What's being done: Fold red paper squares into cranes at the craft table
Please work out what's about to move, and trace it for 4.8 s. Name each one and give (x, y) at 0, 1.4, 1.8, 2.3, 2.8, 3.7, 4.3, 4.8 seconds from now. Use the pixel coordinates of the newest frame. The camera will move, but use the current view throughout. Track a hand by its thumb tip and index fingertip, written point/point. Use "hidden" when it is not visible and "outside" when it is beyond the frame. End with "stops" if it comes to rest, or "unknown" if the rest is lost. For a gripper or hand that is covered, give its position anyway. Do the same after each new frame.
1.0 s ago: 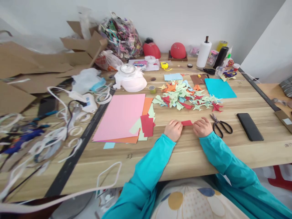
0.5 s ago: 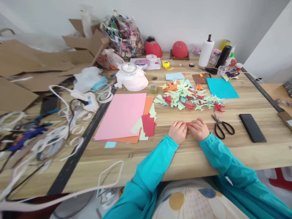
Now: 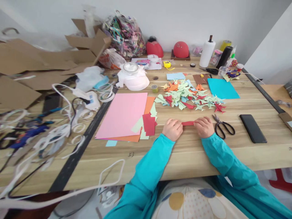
small red paper: (188, 123) (189, 126) (189, 125) (194, 116) (188, 122) (191, 128) (190, 129) (189, 125)
left hand: (182, 127)/(183, 126) (185, 130)/(188, 128) (187, 130)/(188, 128) (179, 122)/(180, 122) (185, 122)/(183, 120) (190, 126)/(189, 127) (190, 127)/(187, 120) (195, 132)/(192, 131)
right hand: (197, 124)/(194, 125) (194, 127)/(190, 127) (195, 127)/(191, 127) (201, 121)/(200, 120) (194, 125)/(194, 126) (192, 126)/(194, 134) (195, 126)/(192, 126) (193, 129)/(189, 124)

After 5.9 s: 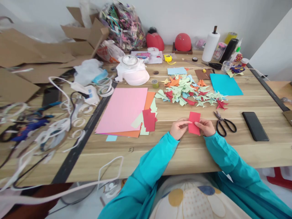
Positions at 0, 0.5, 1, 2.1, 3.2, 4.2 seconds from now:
small red paper: (194, 123) (193, 119) (194, 123) (192, 128) (188, 126) (189, 127)
right hand: (195, 122)/(193, 124) (195, 124)/(195, 124) (199, 120)/(194, 120) (193, 126)/(193, 124) (191, 124)/(192, 124) (191, 127)/(192, 126)

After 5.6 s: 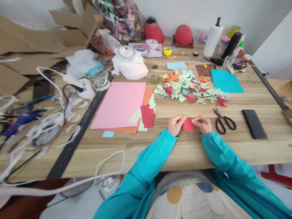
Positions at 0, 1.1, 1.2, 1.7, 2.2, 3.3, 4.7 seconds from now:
small red paper: (188, 125) (190, 123) (190, 123) (192, 121) (189, 122) (200, 120) (185, 128)
left hand: (187, 117)/(186, 123) (191, 121)/(183, 127) (191, 120)/(181, 128) (190, 120)/(184, 126) (188, 118)/(186, 123) (185, 123)/(184, 128) (189, 120)/(187, 124)
right hand: (191, 121)/(193, 122) (194, 119)/(196, 121) (193, 119)/(195, 121) (196, 118)/(198, 119) (193, 119)/(195, 120) (201, 113)/(202, 116) (190, 127)/(194, 132)

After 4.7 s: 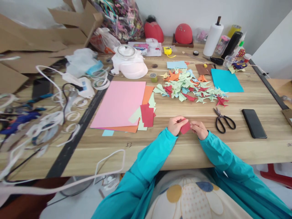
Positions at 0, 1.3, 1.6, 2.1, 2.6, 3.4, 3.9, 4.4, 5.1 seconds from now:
small red paper: (185, 128) (192, 127) (192, 130) (192, 128) (198, 122) (189, 128) (189, 129) (188, 128) (185, 124)
left hand: (189, 120)/(187, 123) (190, 122)/(188, 124) (192, 124)/(190, 129) (190, 124)/(189, 128) (188, 124)/(186, 128) (189, 121)/(189, 122) (192, 123)/(190, 126) (189, 121)/(188, 124) (185, 117)/(184, 118)
right hand: (189, 126)/(193, 131) (193, 119)/(194, 123) (190, 122)/(192, 127) (192, 119)/(193, 123) (198, 114)/(199, 119) (190, 123)/(190, 126) (190, 124)/(192, 126) (191, 124)/(193, 126) (195, 122)/(197, 124)

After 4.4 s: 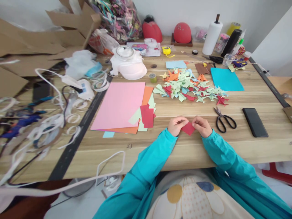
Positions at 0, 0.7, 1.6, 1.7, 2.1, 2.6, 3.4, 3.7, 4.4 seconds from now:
small red paper: (188, 128) (185, 124) (194, 126) (194, 125) (194, 125) (195, 121) (191, 130) (192, 129) (195, 126)
left hand: (190, 121)/(188, 124) (185, 117)/(184, 118) (190, 123)/(190, 126) (189, 123)/(190, 126) (189, 122)/(189, 124) (187, 120)/(188, 120) (190, 123)/(190, 127) (191, 124)/(192, 127) (193, 124)/(192, 124)
right hand: (192, 124)/(193, 126) (195, 122)/(197, 124) (194, 119)/(194, 122) (194, 119)/(194, 121) (195, 118)/(194, 120) (197, 116)/(198, 118) (190, 122)/(191, 124) (191, 121)/(192, 123) (194, 117)/(195, 120)

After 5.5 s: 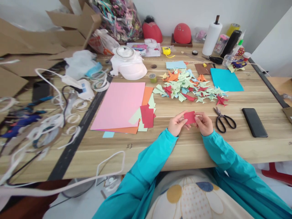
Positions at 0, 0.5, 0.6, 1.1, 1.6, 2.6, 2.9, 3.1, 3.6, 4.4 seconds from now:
small red paper: (190, 118) (191, 119) (191, 120) (193, 120) (193, 127) (195, 122) (193, 118) (191, 118) (191, 117) (186, 120)
left hand: (189, 120)/(187, 110) (193, 125)/(192, 121) (195, 126)/(192, 122) (194, 125)/(193, 118) (192, 124)/(193, 122) (196, 129)/(194, 121) (193, 125)/(191, 119) (191, 124)/(190, 117) (190, 121)/(189, 117) (188, 119)/(182, 116)
right hand: (196, 117)/(194, 115) (193, 120)/(190, 116) (193, 121)/(188, 119) (196, 116)/(192, 113) (193, 119)/(193, 121) (200, 114)/(197, 117) (199, 116)/(196, 112) (198, 118)/(194, 111) (197, 119)/(195, 109) (193, 122)/(193, 115)

